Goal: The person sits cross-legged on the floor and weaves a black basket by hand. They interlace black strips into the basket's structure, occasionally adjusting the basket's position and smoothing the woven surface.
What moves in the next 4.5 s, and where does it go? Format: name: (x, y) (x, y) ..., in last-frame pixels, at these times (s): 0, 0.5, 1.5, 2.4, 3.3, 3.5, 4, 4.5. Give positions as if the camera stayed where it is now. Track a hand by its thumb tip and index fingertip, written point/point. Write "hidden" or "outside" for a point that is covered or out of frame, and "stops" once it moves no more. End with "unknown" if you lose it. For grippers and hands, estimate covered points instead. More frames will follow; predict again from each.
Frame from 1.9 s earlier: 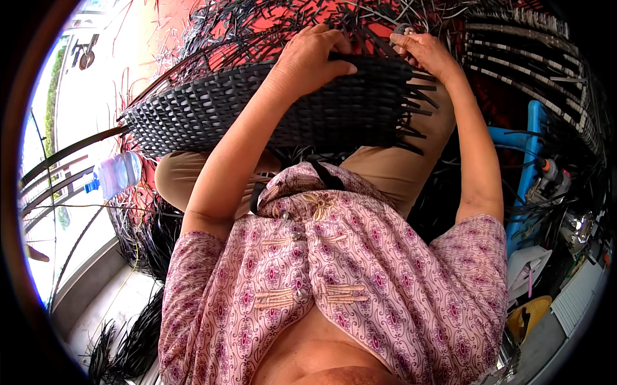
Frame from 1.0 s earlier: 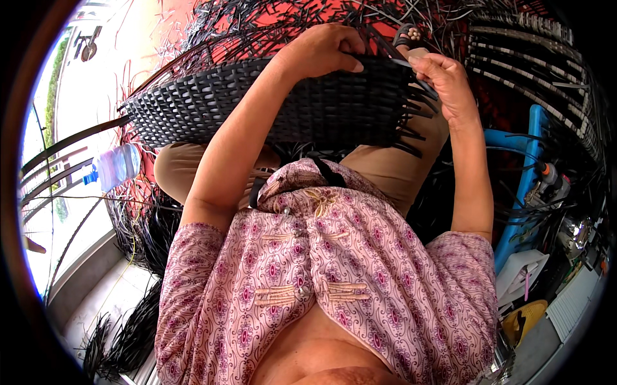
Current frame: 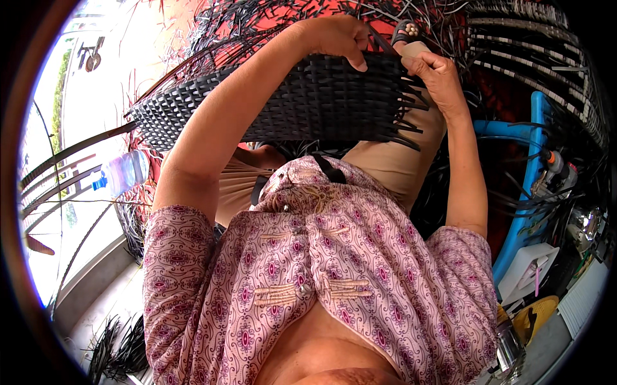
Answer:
black woven basket panel: (294, 99) (299, 100) (294, 100) (286, 101) (243, 97) (242, 98) (254, 111) (250, 105)
left hand: (358, 69)/(353, 51) (362, 69)/(366, 46) (361, 71)/(360, 54) (347, 67)/(352, 37) (333, 65)/(330, 49) (335, 65)/(332, 49) (272, 73)/(268, 50) (266, 72)/(266, 55)
right hand: (404, 60)/(409, 70) (400, 64)/(412, 71) (399, 68)/(414, 71) (403, 74)/(416, 79) (354, 68)/(359, 51) (358, 68)/(364, 53) (302, 71)/(300, 48) (292, 71)/(297, 51)

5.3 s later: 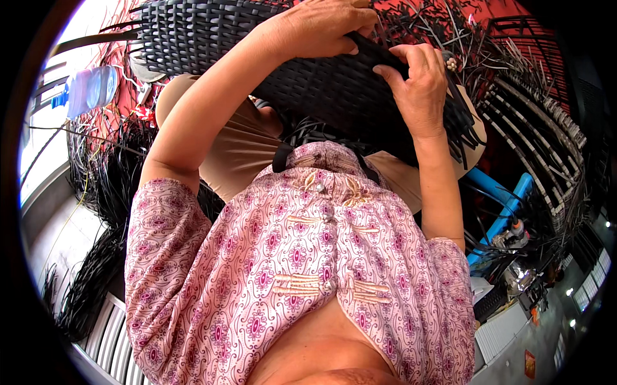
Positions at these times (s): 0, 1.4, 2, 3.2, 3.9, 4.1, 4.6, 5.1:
black woven basket panel: (308, 79) (318, 82) (320, 93) (325, 88) (327, 92) (331, 95) (313, 63) (324, 63)
left hand: (353, 50)/(365, 33) (391, 68)/(398, 48) (395, 70)/(409, 60) (403, 70)/(403, 49) (404, 71)/(415, 59) (398, 77)/(416, 61) (398, 83)/(416, 69) (421, 94)/(436, 75)
right hand: (379, 67)/(395, 52) (389, 77)/(410, 62) (392, 80)/(412, 69) (405, 79)/(416, 63) (402, 82)/(424, 72) (402, 89)/(426, 74) (403, 89)/(426, 77) (429, 100)/(445, 90)

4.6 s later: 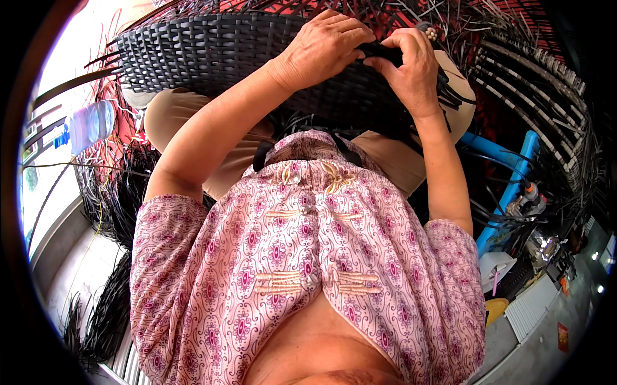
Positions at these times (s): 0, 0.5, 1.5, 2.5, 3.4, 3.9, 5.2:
black woven basket panel: (270, 58) (282, 55) (275, 54) (279, 58) (303, 73) (296, 69) (281, 57)
left hand: (359, 57)/(373, 38) (388, 63)/(398, 40) (405, 80)/(415, 31) (428, 35)/outside (303, 11)/outside (260, 3)/outside (189, 20)/(162, 22)
right hand: (367, 62)/(386, 43) (398, 67)/(412, 52) (422, 25)/(417, 26) (450, 42)/(435, 28) (444, 38)/(430, 27) (435, 32)/(426, 25) (419, 17)/(421, 20)

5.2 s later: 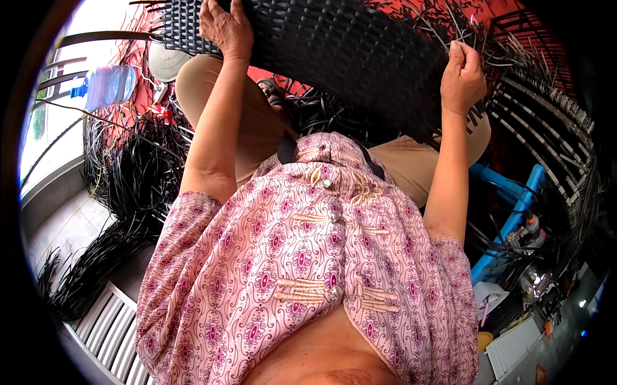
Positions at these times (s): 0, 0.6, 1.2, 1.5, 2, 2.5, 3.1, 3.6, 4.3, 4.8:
black woven basket panel: (323, 53) (317, 45) (295, 44) (312, 57) (310, 44) (313, 51) (331, 59) (358, 68) (365, 77) (389, 92)
left hand: outside (240, 3)/outside (434, 31)/outside outside outside outside (342, 3)/(316, 6) (375, 25)/(349, 25) (384, 34)/(377, 6) (396, 53)/(386, 41)
right hand: (454, 42)/(456, 45) (453, 48)/(453, 48) (455, 56)/(455, 56) (457, 59)/(457, 57) (482, 39)/(480, 38) (485, 27)/(482, 28) (491, 30)/(489, 43) (508, 41)/(504, 48) (461, 30)/(461, 21) (410, 57)/(411, 39)

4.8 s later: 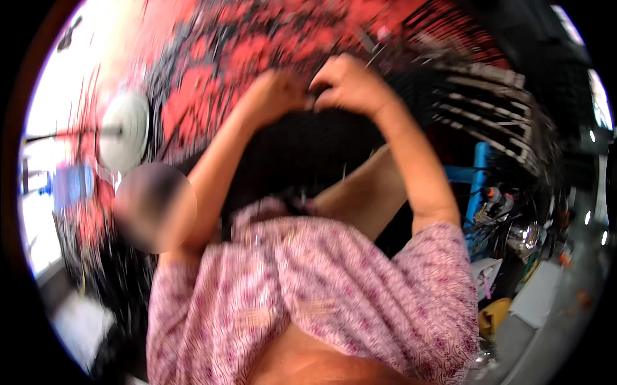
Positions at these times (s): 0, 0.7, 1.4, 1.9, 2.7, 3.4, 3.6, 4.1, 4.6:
black woven basket panel: (313, 144) (304, 132) (291, 147) (303, 144) (276, 150) (271, 155) (274, 153) (285, 148) (286, 149)
left hand: (309, 107)/(298, 99) (308, 103)/(298, 97) (309, 106)/(299, 99) (334, 104)/(322, 86) (295, 82)/(294, 67) (270, 97)/(272, 93) (276, 99)/(277, 92) (275, 98)/(273, 94) (280, 101)/(277, 97)
right hand: (321, 107)/(317, 89) (316, 110)/(317, 92) (338, 98)/(336, 68) (345, 98)/(346, 81) (338, 97)/(340, 73) (284, 125)/(289, 95) (278, 134)/(288, 91) (334, 80)/(334, 77) (326, 93)/(328, 88)

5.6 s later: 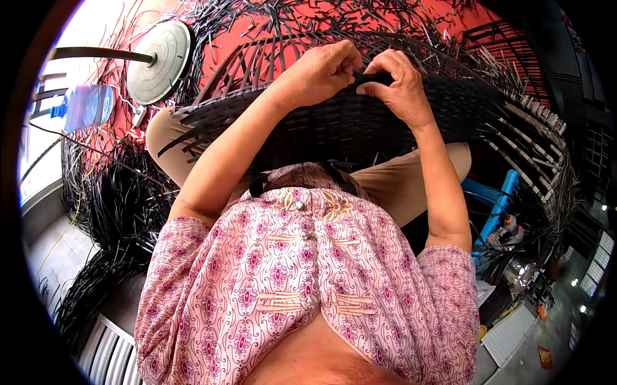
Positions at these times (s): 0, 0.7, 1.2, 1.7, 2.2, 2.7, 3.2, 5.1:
black woven basket panel: (333, 123) (331, 121) (332, 122) (313, 117) (308, 118) (309, 127) (296, 120) (279, 121)
left hand: (350, 78)/(353, 65) (348, 80)/(353, 71) (343, 84)/(351, 70) (314, 64)/(323, 54) (318, 63)/(320, 61) (312, 85)/(314, 80) (287, 71)/(287, 63) (264, 78)/(267, 74)
right hand: (359, 91)/(372, 74) (350, 95)/(364, 72) (352, 97)/(364, 72) (335, 83)/(342, 66) (331, 79)/(339, 70) (332, 101)/(337, 79) (309, 85)/(312, 70) (274, 81)/(285, 78)

